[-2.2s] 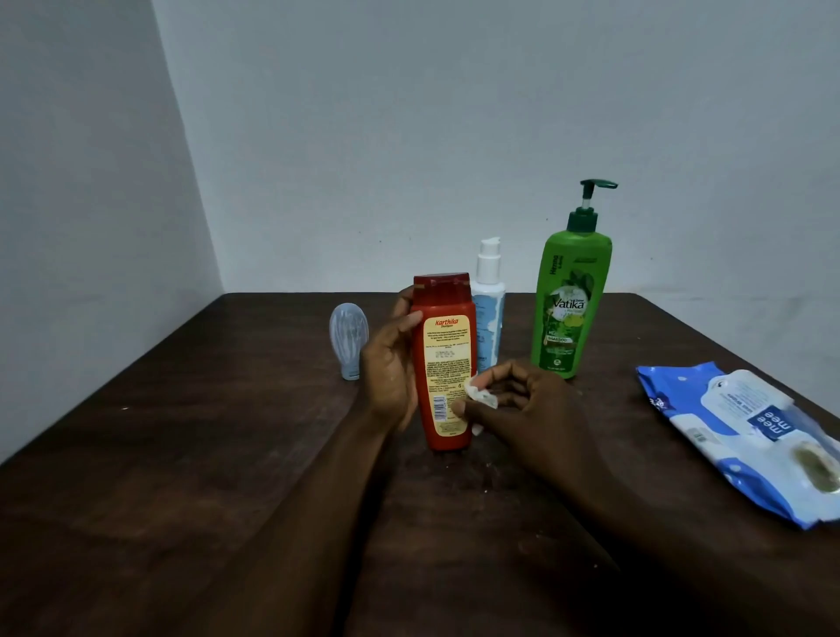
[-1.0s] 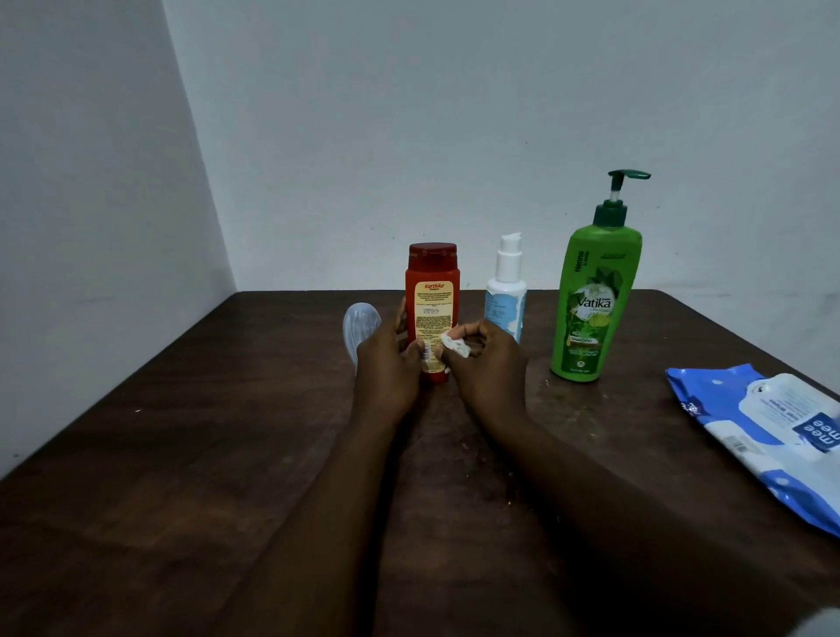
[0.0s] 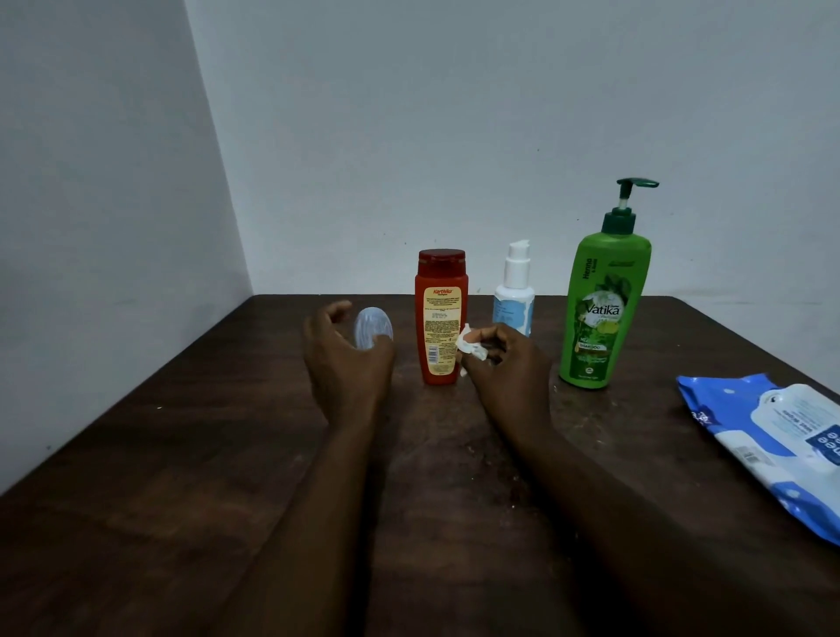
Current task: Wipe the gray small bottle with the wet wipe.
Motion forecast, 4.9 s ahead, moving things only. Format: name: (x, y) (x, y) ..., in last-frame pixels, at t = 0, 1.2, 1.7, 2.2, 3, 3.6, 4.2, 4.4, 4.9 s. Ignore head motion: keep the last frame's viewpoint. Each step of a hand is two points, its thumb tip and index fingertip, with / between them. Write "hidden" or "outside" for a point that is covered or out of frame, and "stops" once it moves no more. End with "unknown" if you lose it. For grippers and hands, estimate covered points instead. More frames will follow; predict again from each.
small gray bottle: (371, 338) (433, 314) (524, 378) (510, 369) (509, 360) (490, 364) (504, 331) stops
white wet wipe: (470, 347) (494, 325) (536, 341) (512, 345) (499, 333) (484, 352) (500, 346) (493, 326) (510, 284)
left hand: (386, 329)/(344, 304) (456, 353)/(448, 318) (532, 421)/(527, 383) (519, 417)/(515, 369) (526, 414)/(515, 366) (505, 404)/(507, 370) (512, 390)/(496, 344) (510, 385)/(492, 343) (506, 376)/(489, 336)
right hand: (467, 352)/(469, 340) (504, 319)/(500, 316) (549, 360)/(553, 332) (530, 366)/(517, 341) (512, 340)/(507, 326) (491, 367)/(487, 361) (517, 364)/(510, 349) (511, 334)/(504, 322) (519, 283)/(517, 273)

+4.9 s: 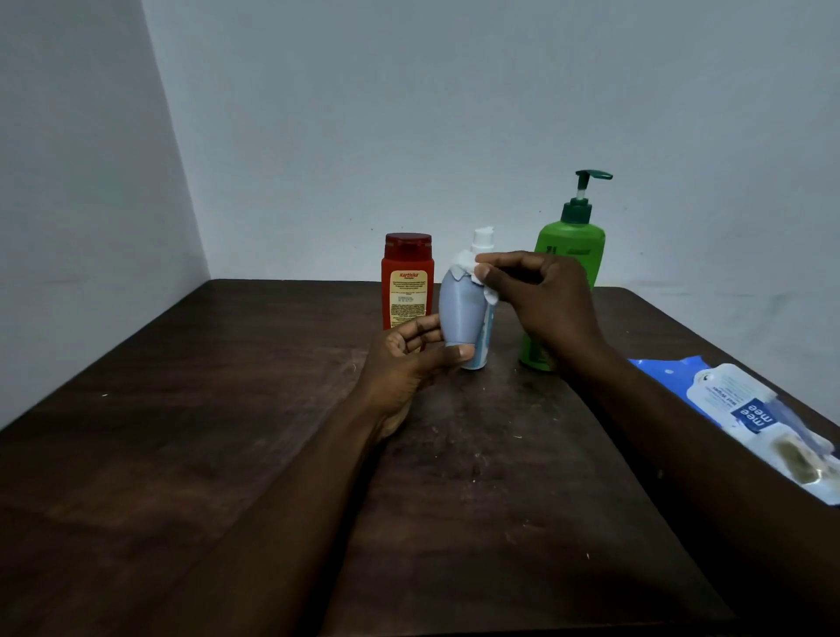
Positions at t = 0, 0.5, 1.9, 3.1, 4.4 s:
small gray bottle: (462, 314) (457, 310) (471, 322) (450, 313) (444, 329)
white wet wipe: (472, 269) (469, 298) (482, 283) (439, 346) hidden
left hand: (468, 358)/(452, 320) (466, 353)/(457, 323) (451, 334)/(475, 310) (427, 310)/(447, 308) (438, 316)/(447, 306)
right hand: (482, 269)/(480, 259) (479, 314)/(485, 300) (494, 284)/(495, 271) (452, 358)/(445, 339) (451, 299)/(440, 289)

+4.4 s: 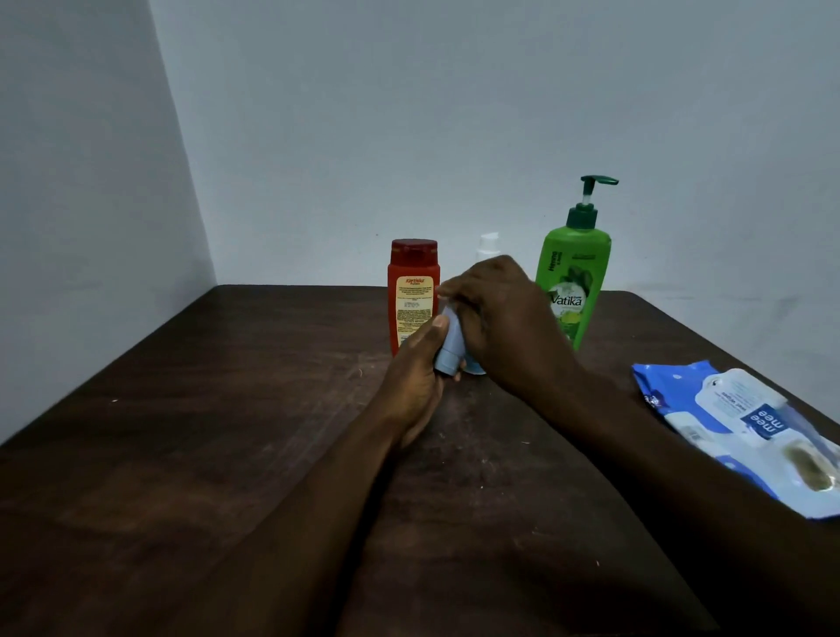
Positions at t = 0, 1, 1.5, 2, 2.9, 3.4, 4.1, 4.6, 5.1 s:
small gray bottle: (451, 334) (466, 324) (455, 323) (443, 321) (460, 315) (455, 307) (464, 307) (454, 313) (459, 307)
white wet wipe: hidden (474, 278) (484, 304) (466, 332) (469, 363) (473, 334) (490, 336) (487, 342) (488, 354)
left hand: (446, 321)/(454, 311) (450, 328)/(455, 312) (445, 316)/(452, 305) (432, 312)/(447, 308) (455, 307)/(455, 304) (469, 330)/(461, 308) (472, 332)/(474, 311) (463, 331)/(474, 312) (459, 320)/(476, 308)
right hand: (459, 304)/(448, 294) (495, 274)/(483, 260) (487, 290)/(488, 278) (464, 318)/(472, 302) (466, 348)/(474, 331) (481, 353)/(476, 320) (495, 325)/(498, 315) (486, 338)/(489, 326) (483, 340)/(476, 334)

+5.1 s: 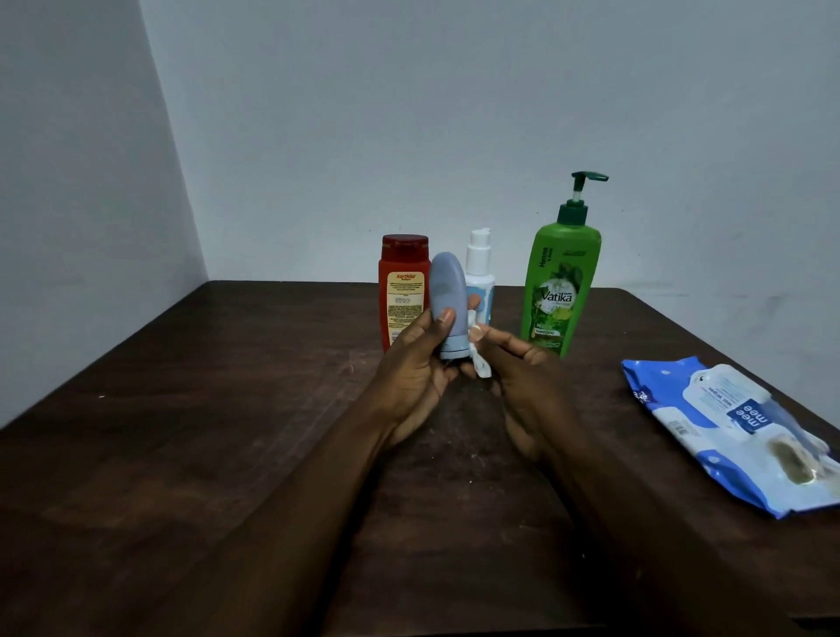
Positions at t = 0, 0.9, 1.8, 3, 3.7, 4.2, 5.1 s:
small gray bottle: (449, 303) (439, 301) (439, 305) (428, 312) (446, 304) (441, 306) (423, 321)
white wet wipe: (478, 351) (463, 343) (459, 337) (451, 345) (468, 340) (495, 326) (447, 350)
left hand: (449, 317)/(466, 305) (442, 310)/(449, 313) (459, 328)/(449, 305) (451, 327)/(455, 320) (455, 329)/(454, 318) (451, 319)/(458, 322) (438, 316)/(443, 320)
right hand: (472, 337)/(466, 330) (466, 336)/(467, 319) (464, 343)/(467, 329) (458, 350)/(461, 335) (474, 344)/(474, 327) (507, 332)/(510, 315) (465, 346)/(465, 323)

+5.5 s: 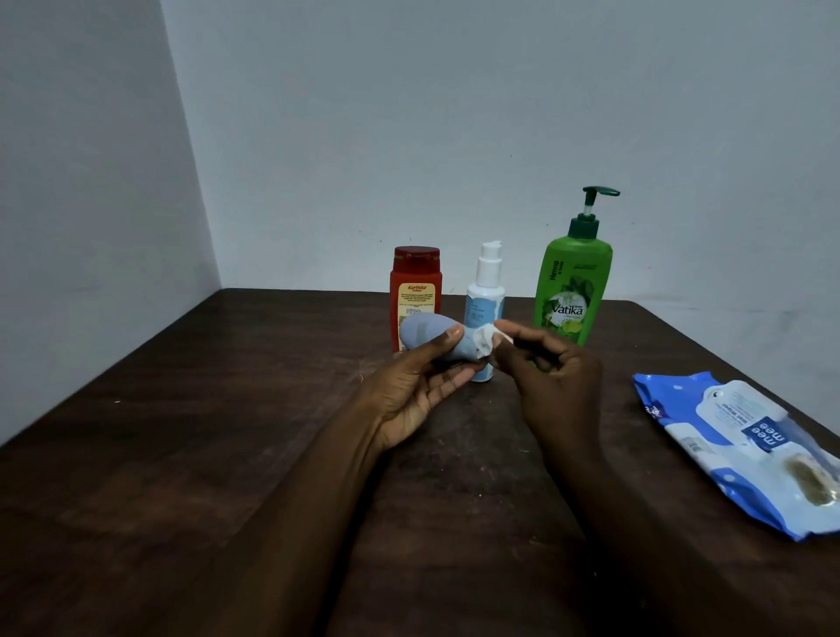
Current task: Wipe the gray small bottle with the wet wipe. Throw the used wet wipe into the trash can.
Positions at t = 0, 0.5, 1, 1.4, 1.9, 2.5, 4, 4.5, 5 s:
small gray bottle: (444, 338) (435, 321) (375, 303) (335, 331) (339, 338) stops
white wet wipe: (484, 341) (467, 369) (450, 375) (444, 381) (441, 384) (448, 375) (497, 380) (556, 390) (737, 451)
left hand: (460, 339)/(458, 336) (458, 338)/(457, 330) (395, 324)/(364, 309) (350, 345)/(317, 335) (352, 356)/(321, 344) (380, 314)/(349, 296) (489, 386)/(486, 363) (543, 386)/(541, 376) (705, 434)/(727, 434)
right hand: (499, 341)/(503, 322) (475, 368)/(476, 356) (463, 374)/(464, 366) (456, 378)/(459, 368) (453, 380)/(458, 370) (459, 372)/(463, 363) (507, 383)/(502, 374) (568, 392)/(556, 377) (764, 453)/(745, 455)

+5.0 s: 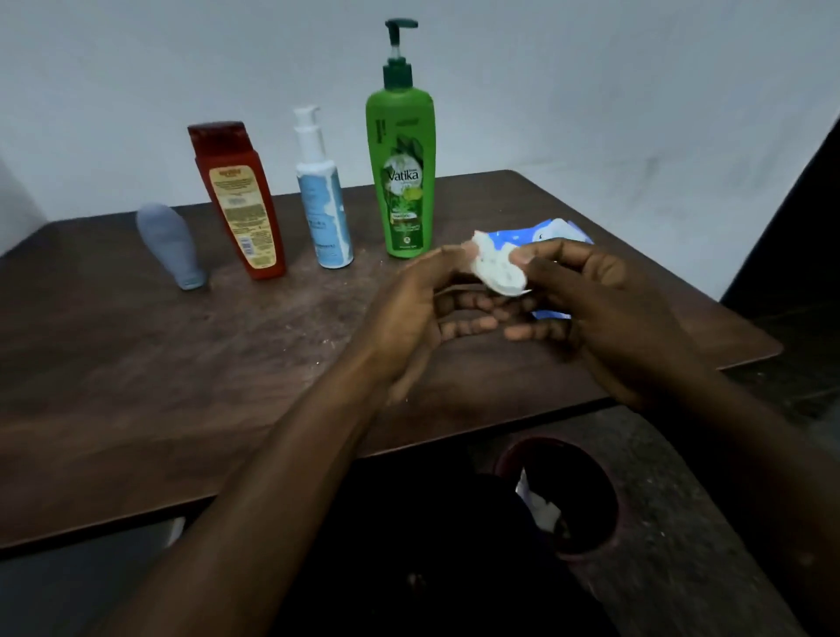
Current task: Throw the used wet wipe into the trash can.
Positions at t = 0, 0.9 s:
white wet wipe: (497, 265) (576, 488)
left hand: (475, 257)/(491, 252) (547, 470)/(557, 469)
right hand: (516, 262)/(502, 267) (596, 493)/(588, 485)

